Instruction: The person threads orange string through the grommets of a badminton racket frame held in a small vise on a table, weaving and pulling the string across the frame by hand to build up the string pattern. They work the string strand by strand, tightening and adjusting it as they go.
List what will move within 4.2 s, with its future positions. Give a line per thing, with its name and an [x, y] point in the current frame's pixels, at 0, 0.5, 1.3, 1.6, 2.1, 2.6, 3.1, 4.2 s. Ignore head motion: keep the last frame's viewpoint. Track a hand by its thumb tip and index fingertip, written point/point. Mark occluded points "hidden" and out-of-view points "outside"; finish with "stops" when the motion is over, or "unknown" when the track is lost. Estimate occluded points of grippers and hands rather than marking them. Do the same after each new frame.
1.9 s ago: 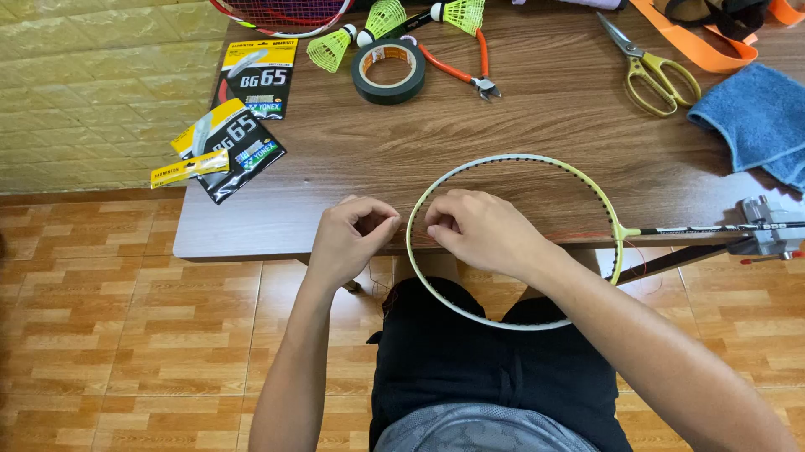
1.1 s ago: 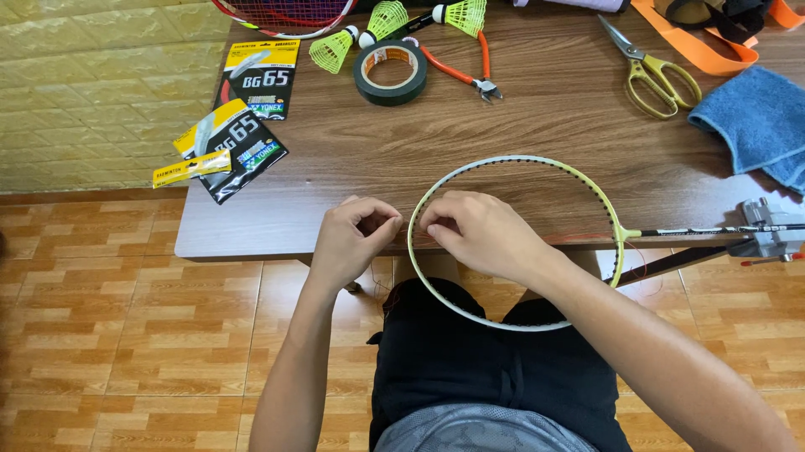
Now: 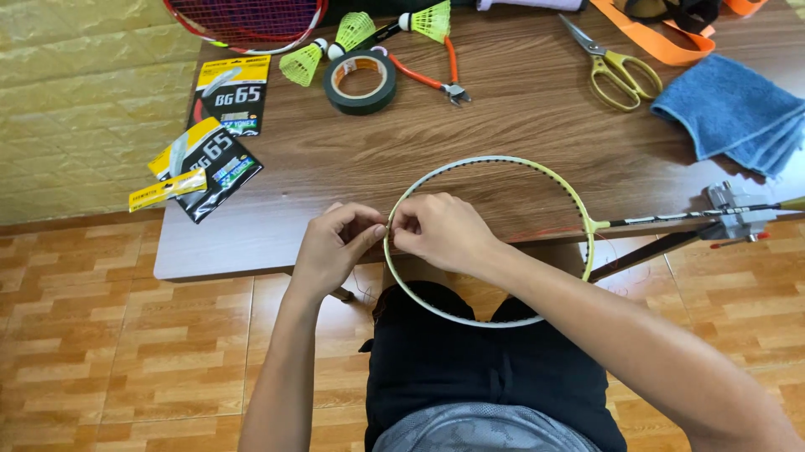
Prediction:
orange badminton string: [535, 234] [425, 240] [433, 236] [433, 236] [435, 237] [433, 239] stops
left hand: [384, 231]/[383, 221] [547, 230]/[538, 222] [571, 207]/[560, 210] [571, 208]/[561, 209] [587, 204]/[570, 197] [569, 212]/[562, 214] [576, 202]/[572, 202] [576, 208]/[571, 215]
right hand: [397, 236]/[402, 234] [561, 224]/[553, 220] [608, 197]/[604, 191] [606, 198]/[600, 190] [595, 204]/[591, 206] [603, 180]/[588, 183] [595, 190]/[577, 169] [582, 198]/[557, 165]

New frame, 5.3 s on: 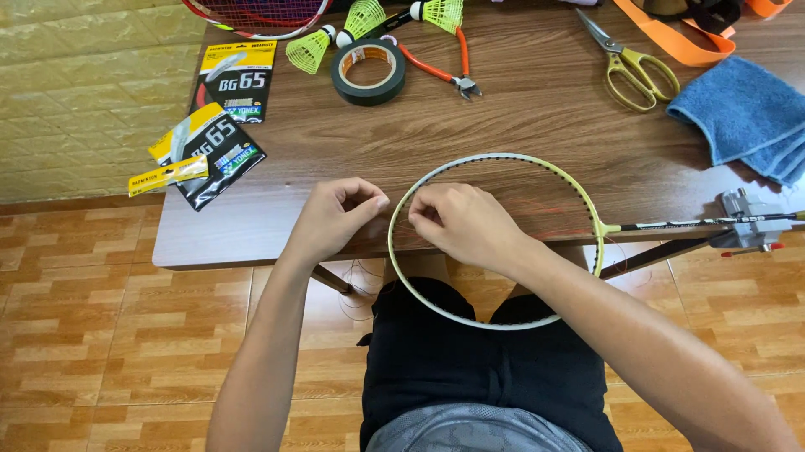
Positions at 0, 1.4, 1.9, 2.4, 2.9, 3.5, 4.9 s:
orange badminton string: [548, 235] [482, 232] [486, 229] [482, 229] [484, 230] stops
left hand: [384, 201]/[384, 205] [334, 192]/[338, 195] [45, 236]/[42, 241] outside [13, 232]/[39, 229] [363, 168]/[367, 157] [363, 212]/[365, 212]
right hand: [415, 220]/[419, 221] [520, 171]/[520, 159] [596, 199]/[588, 199] [597, 203]/[590, 202] [599, 200]/[592, 208] [656, 152]/[649, 166] [596, 207]/[599, 208]

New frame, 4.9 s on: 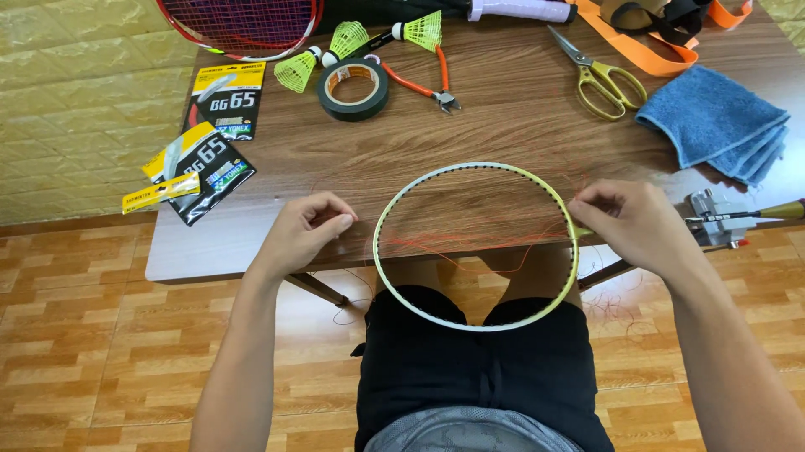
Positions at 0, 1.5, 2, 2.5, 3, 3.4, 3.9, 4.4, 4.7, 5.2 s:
orange badminton string: [470, 239] [531, 228] [533, 229] [531, 230] [530, 231] [520, 229] [524, 226] [484, 229] [523, 228] [540, 228]
left hand: [351, 221]/[353, 221] [366, 157]/[366, 146] [375, 205]/[385, 199] [372, 211]/[372, 211] [375, 213]/[376, 215] [378, 214]/[382, 220] [383, 214]/[385, 218] [468, 208]/[467, 197] [527, 197]/[530, 190] [550, 199]/[541, 196]
right hand: [572, 209]/[576, 210] [415, 226]/[412, 216] [410, 226]/[409, 221] [406, 229]/[410, 225] [406, 230]/[410, 226] [389, 219]/[391, 217] [396, 220]/[398, 224] [479, 198]/[477, 206] [556, 196]/[547, 200] [564, 184]/[563, 187]

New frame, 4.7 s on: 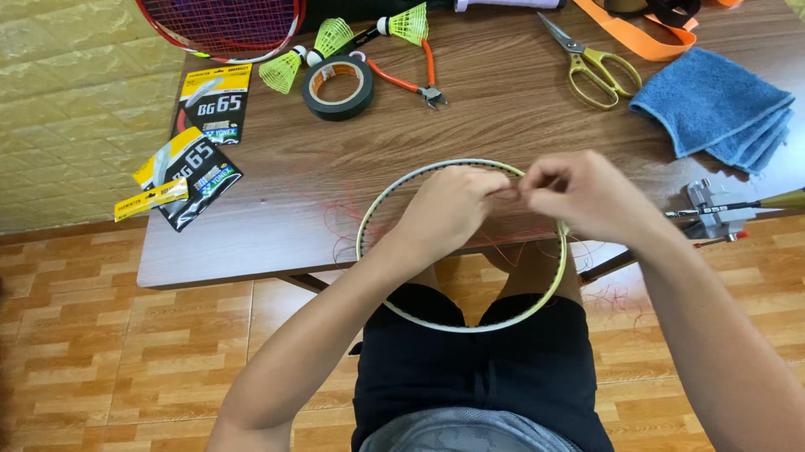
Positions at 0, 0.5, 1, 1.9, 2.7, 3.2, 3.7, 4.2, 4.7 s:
orange badminton string: [501, 232] [520, 231] stops
left hand: [503, 201]/[506, 192] [529, 200]/[521, 197] [525, 204]/[522, 208] [527, 199]/[528, 202] [525, 200]/[528, 204] [527, 202]/[526, 204] [536, 197]/[531, 202] [543, 197]/[519, 200] [543, 194]/[524, 202]
right hand: [534, 197]/[526, 202] [545, 184]/[545, 187] [548, 193]/[545, 196] stops

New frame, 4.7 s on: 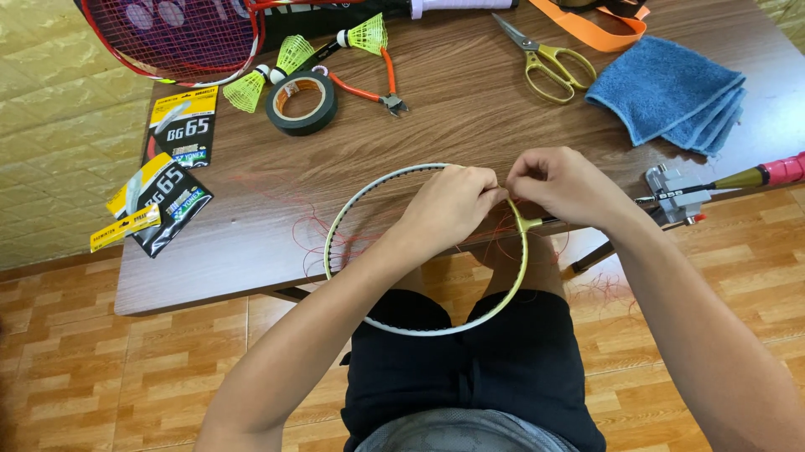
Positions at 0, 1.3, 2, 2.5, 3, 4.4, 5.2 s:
orange badminton string: [491, 231] [490, 234] [483, 235] [423, 240] [468, 223] [388, 247] [460, 225]
left hand: [504, 193]/[488, 202] [492, 196]/[487, 193] [493, 198]/[488, 196] [360, 192]/[359, 192] [326, 227]/[330, 227] [326, 229]/[331, 232] [328, 231]/[334, 234]
right hand: [515, 186]/[513, 191] [511, 176]/[513, 166] [498, 180]/[499, 166] [380, 195]/[380, 183] [356, 231]/[359, 230] [358, 219]/[354, 211] [334, 232]/[347, 223]

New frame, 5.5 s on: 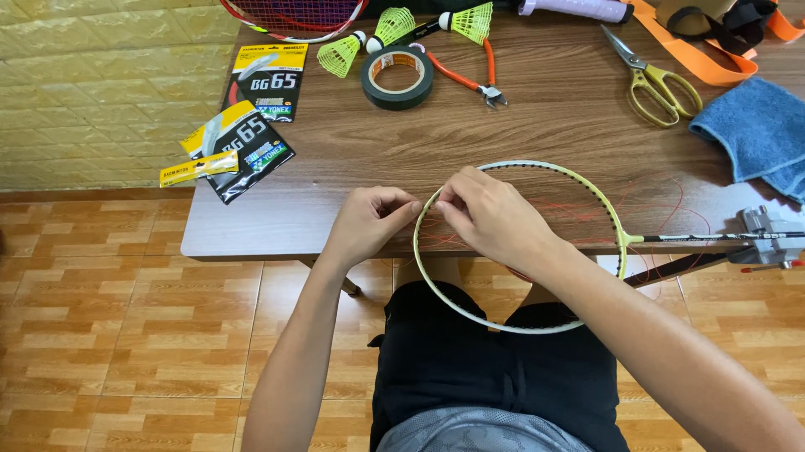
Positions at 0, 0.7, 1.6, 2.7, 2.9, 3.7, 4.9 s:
orange badminton string: [569, 225] [568, 224] [567, 225] [565, 225] [566, 225] [568, 225] [512, 228]
left hand: [420, 206]/[420, 212] [417, 206]/[420, 210] [418, 208]/[419, 209] [418, 208]/[419, 209] [418, 208]/[419, 210] [411, 201]/[413, 205] [387, 208]/[384, 198]
right hand: [439, 208]/[449, 203] [435, 210]/[445, 204] [440, 207]/[451, 208] [440, 209]/[452, 210] [439, 210]/[451, 212] [432, 214]/[446, 207] [606, 202]/[604, 211]

